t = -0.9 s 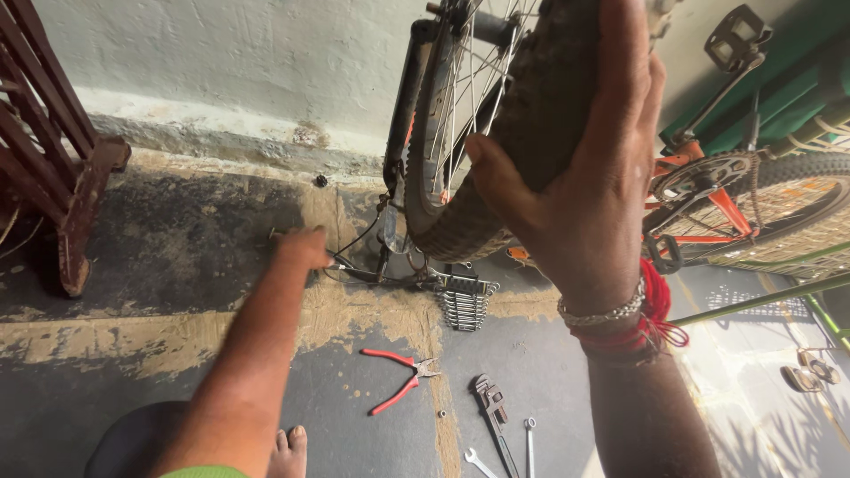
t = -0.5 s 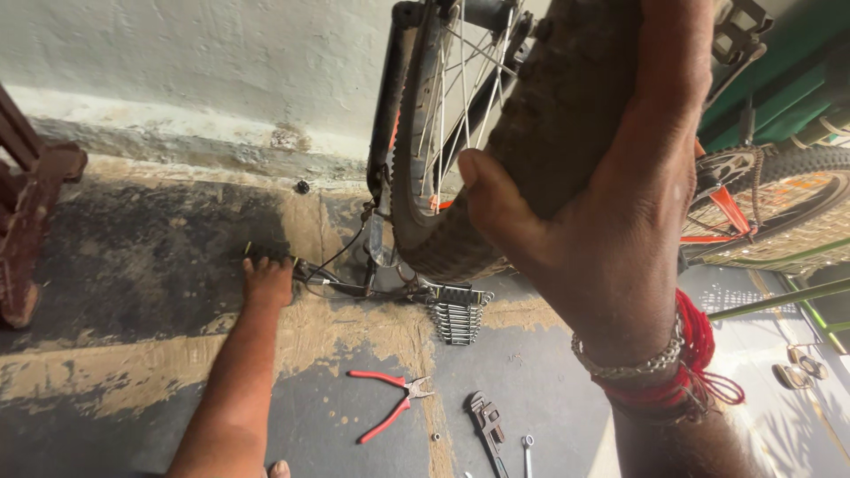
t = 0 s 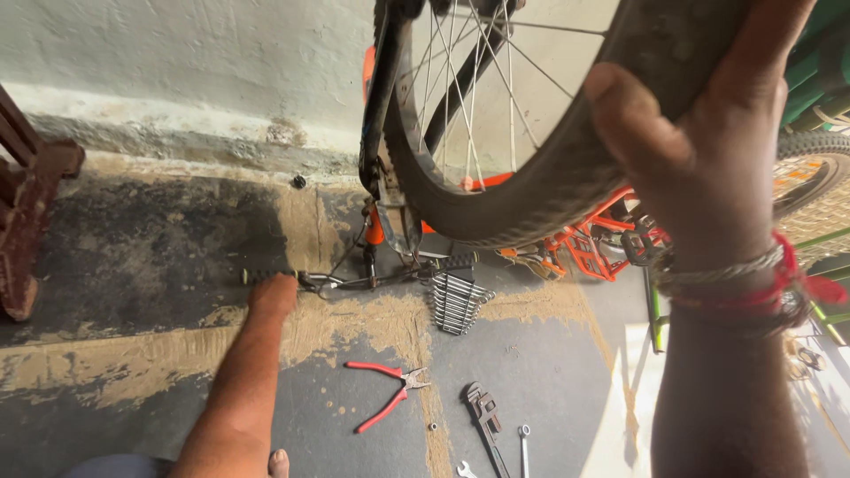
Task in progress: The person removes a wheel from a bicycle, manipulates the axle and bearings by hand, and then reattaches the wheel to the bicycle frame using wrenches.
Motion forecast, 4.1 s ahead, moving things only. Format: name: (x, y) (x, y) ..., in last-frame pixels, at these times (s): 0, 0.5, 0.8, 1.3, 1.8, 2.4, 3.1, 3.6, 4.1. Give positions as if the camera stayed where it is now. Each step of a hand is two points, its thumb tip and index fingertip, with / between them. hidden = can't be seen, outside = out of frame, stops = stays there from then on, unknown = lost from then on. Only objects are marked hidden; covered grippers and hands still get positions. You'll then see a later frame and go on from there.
orange bicycle frame: (584, 226) (541, 231) (611, 262) (679, 258) (635, 248) (617, 228) (625, 230) (500, 234) (500, 234)
bicycle front wheel with knobby tire: (531, 66) (575, 134) (581, 159) (549, 140) (548, 127) (525, 121) (527, 89) (527, 139) (537, 165)
left hand: (282, 292)/(286, 290) (273, 328)/(276, 320) (265, 323)/(264, 315) (270, 125)/(261, 144) (345, 96)/(375, 117) (342, 98)/(372, 121) (381, 54)/(384, 16) (368, 37)/(388, 47) (344, 32)/(335, 64)
right hand: (613, 98)/outside (730, 74)/(717, 63) (646, 123)/(706, 56) (495, 290)/(662, 236) (459, 316)/(565, 272) (444, 344)/(572, 270) (546, 329)/(573, 240) (514, 288)/(510, 278) (419, 416)/(425, 397)

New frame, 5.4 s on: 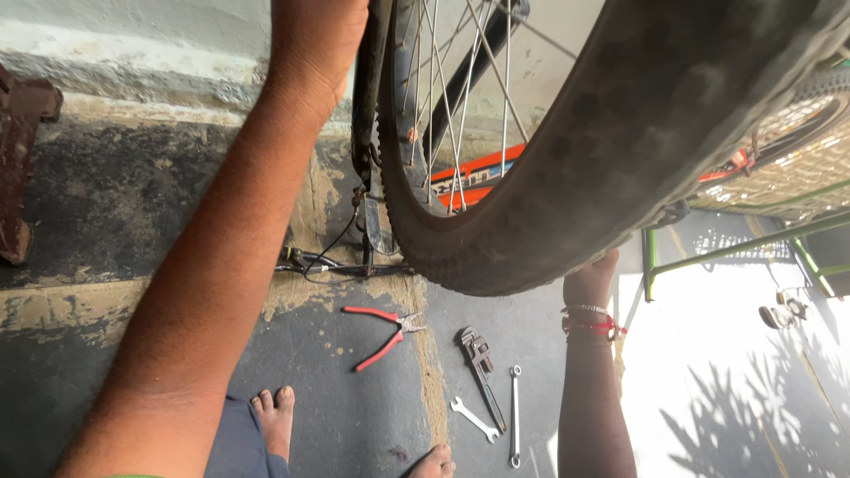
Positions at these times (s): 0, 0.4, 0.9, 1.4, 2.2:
bicycle front wheel with knobby tire: (545, 80) outside stops
small metal axle nut: hidden (698, 249) (741, 271) (629, 110) outside
left hand: outside outside (502, 33)/outside (569, 115)/(599, 71) outside
right hand: (570, 236)/(575, 225) (681, 248)/(708, 238) (723, 262)/(838, 271) (588, 125)/(784, 58) (550, 269)/(722, 190)

